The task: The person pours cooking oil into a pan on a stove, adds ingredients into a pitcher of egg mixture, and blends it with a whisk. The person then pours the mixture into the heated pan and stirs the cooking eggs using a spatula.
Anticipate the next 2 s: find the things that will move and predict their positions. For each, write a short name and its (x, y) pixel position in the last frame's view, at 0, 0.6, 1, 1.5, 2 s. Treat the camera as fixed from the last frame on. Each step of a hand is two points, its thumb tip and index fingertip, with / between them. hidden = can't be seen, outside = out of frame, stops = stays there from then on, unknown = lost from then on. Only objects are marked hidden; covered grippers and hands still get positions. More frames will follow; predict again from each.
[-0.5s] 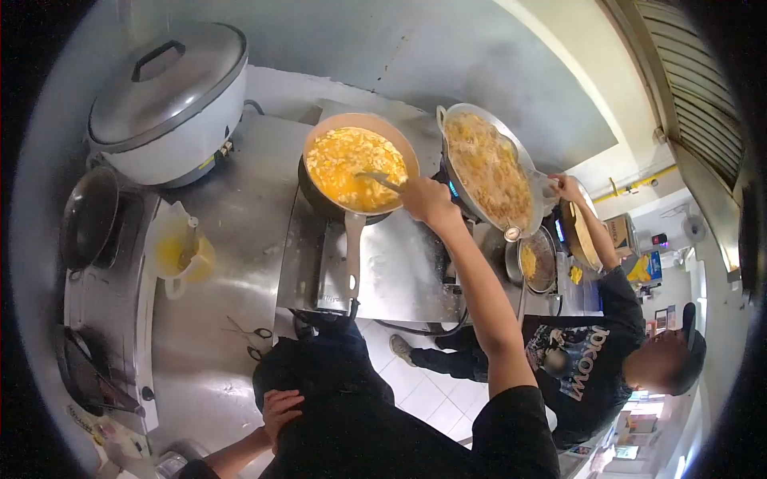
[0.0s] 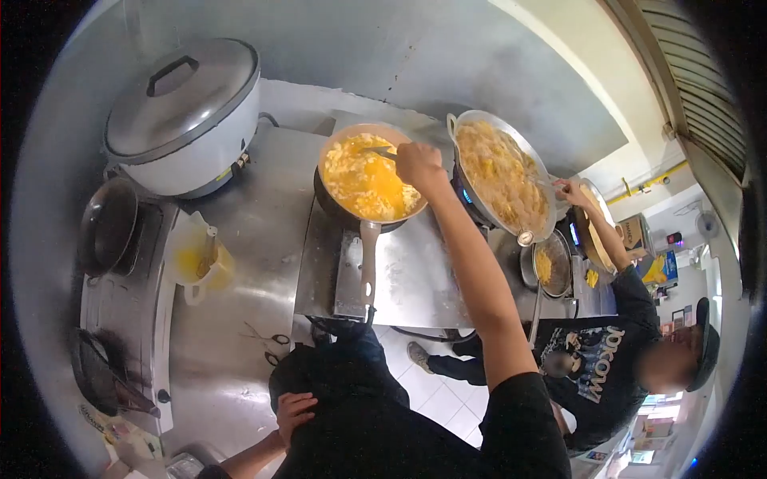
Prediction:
grey spatula: (381, 152) (391, 202) (382, 169) (412, 196) (375, 185)
left hand: (307, 433)/(311, 409) (313, 404)/(313, 391) (312, 397)/(312, 385) (304, 410)/(308, 399) (308, 410)/(309, 397)
right hand: (403, 158)/(406, 158) (392, 231)/(395, 223) (371, 185)/(370, 180) (447, 205)/(445, 206) (380, 207)/(379, 203)

